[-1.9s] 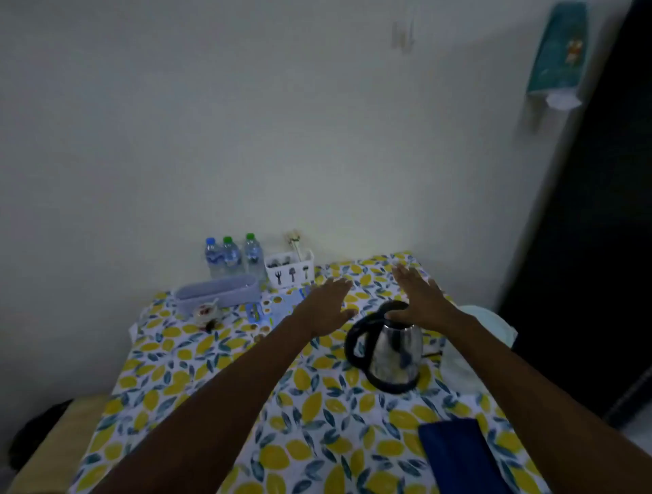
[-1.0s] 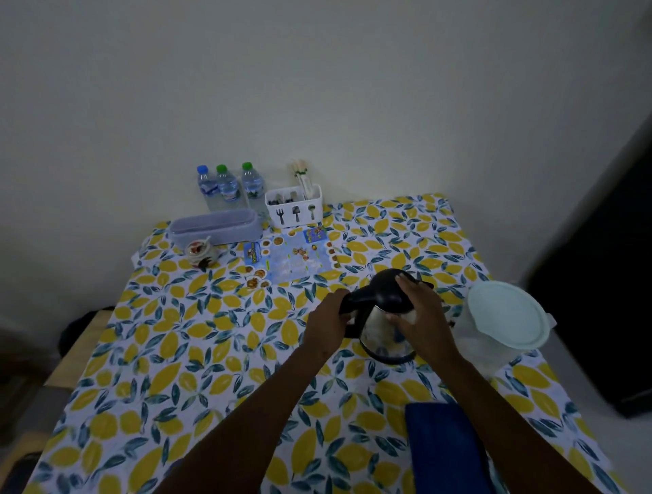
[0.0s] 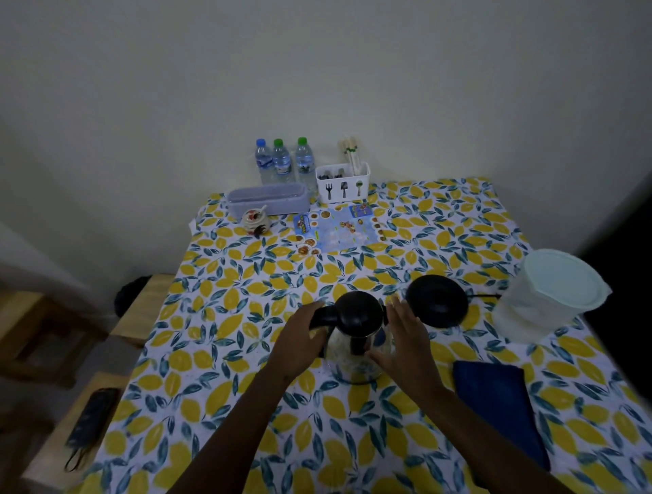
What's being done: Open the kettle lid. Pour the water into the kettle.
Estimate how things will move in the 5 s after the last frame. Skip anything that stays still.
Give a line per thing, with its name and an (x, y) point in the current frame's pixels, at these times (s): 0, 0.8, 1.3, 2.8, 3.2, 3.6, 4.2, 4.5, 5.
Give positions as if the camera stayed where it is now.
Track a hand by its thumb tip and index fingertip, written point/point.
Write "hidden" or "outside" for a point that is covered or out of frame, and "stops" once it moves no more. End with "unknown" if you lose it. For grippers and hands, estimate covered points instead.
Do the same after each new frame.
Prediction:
clear plastic pitcher with mint lid: (547, 296) (547, 296) (547, 296) (547, 293) (544, 297) (514, 302) (430, 296) (421, 287) (419, 285)
left hand: (331, 324)/(326, 302) (305, 309)/(308, 296) (323, 318)/(320, 295) (566, 329)/(566, 288) (556, 331)/(568, 291) (544, 341)/(540, 283) (450, 315)/(424, 261) (437, 309)/(399, 260) (435, 303)/(391, 261)
right hand: (365, 350)/(388, 302) (365, 358)/(380, 312) (386, 361)/(401, 320) (594, 273)/(581, 300) (587, 289)/(599, 313) (556, 282)/(560, 298) (437, 250)/(467, 264) (415, 248)/(448, 256) (406, 245)/(440, 251)

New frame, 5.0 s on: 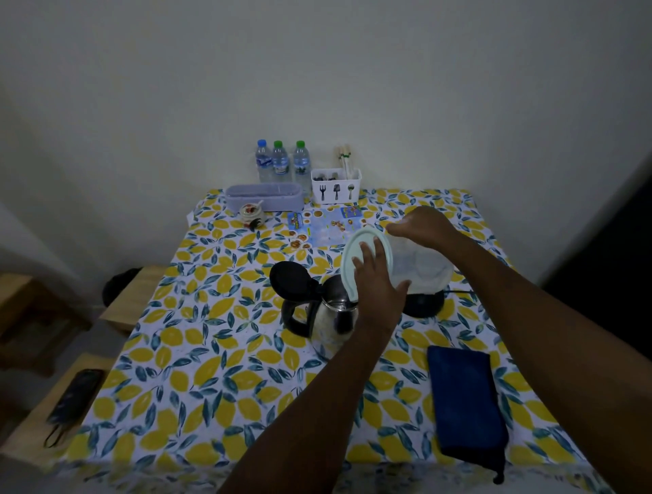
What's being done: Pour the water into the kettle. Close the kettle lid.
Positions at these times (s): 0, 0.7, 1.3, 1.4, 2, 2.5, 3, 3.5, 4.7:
clear plastic pitcher with mint lid: (397, 265) (401, 265) (400, 266) (399, 270) (449, 289) (505, 286) stops
left hand: (410, 280)/(374, 241) (412, 280)/(374, 239) (409, 285)/(373, 242) (411, 289)/(387, 241) (466, 309)/(476, 264) (510, 299)/(525, 273) (514, 306)/(523, 278) (486, 308)/(494, 281) (335, 301)/(344, 275)
right hand: (388, 229)/(416, 233) (390, 227)/(419, 230) (390, 229)/(419, 237) (400, 231)/(425, 244) (484, 265)/(489, 280) (542, 275)/(543, 286) (542, 271)/(538, 291) (524, 302)/(538, 287) (351, 328)/(367, 292)

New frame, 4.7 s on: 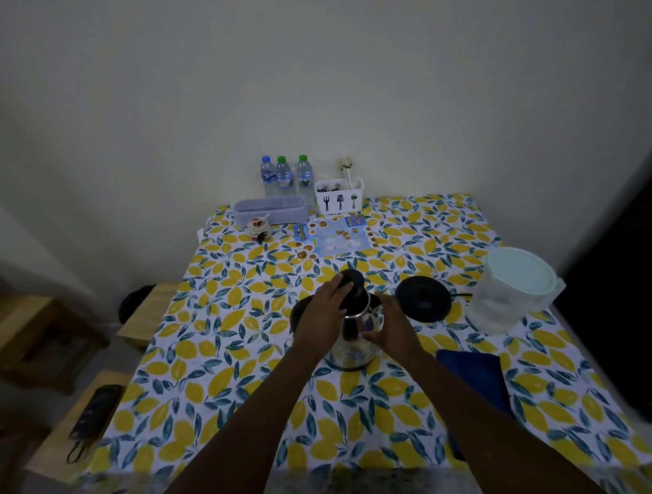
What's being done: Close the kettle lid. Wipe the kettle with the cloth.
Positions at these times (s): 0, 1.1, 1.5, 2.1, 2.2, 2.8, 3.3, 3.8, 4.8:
dark blue cloth: (479, 387) (479, 387) (475, 398) (389, 296) (361, 294) (351, 302) (365, 295) (373, 334) (368, 338)
left hand: (341, 308)/(348, 282) (426, 368)/(429, 349) (432, 368)/(428, 355) (339, 305)/(326, 293) (335, 307)/(322, 294) (326, 304)/(324, 293) (326, 305)/(322, 292) (327, 305)/(324, 291) (317, 311)/(315, 297)
right hand: (358, 334)/(373, 298) (451, 391)/(466, 365) (464, 389)/(462, 370) (382, 287)/(377, 267) (356, 285)/(350, 269) (341, 300)/(344, 286) (343, 274)/(348, 282) (382, 313)/(377, 322) (373, 330)/(382, 313)

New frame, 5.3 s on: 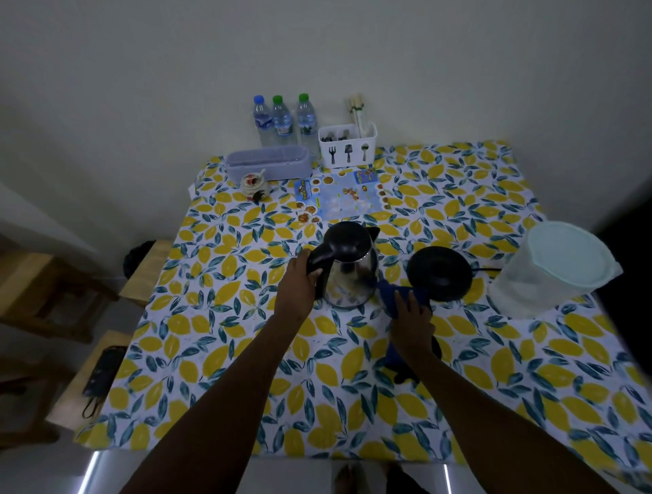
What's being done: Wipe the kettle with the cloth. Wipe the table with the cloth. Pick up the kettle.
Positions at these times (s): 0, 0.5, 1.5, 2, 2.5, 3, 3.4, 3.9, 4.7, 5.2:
dark blue cloth: (407, 329) (397, 339) (341, 370) (361, 357) (408, 331) (376, 374) (432, 386) (454, 393) stops
left hand: (315, 267)/(309, 252) (298, 313)/(288, 281) (307, 422)/(278, 365) (307, 421)/(277, 364) (329, 417)/(301, 358) (330, 419)/(301, 359) (366, 402)/(348, 359) (402, 385)/(391, 346) (319, 274)/(306, 249) (337, 258)/(338, 249)
right hand: (391, 322)/(400, 294) (374, 336)/(376, 315) (326, 389)/(315, 364) (343, 375)/(334, 354) (392, 330)/(393, 306) (367, 387)/(357, 358) (425, 389)/(421, 357) (442, 372)/(447, 353) (338, 269)/(342, 227) (361, 257)/(367, 220)

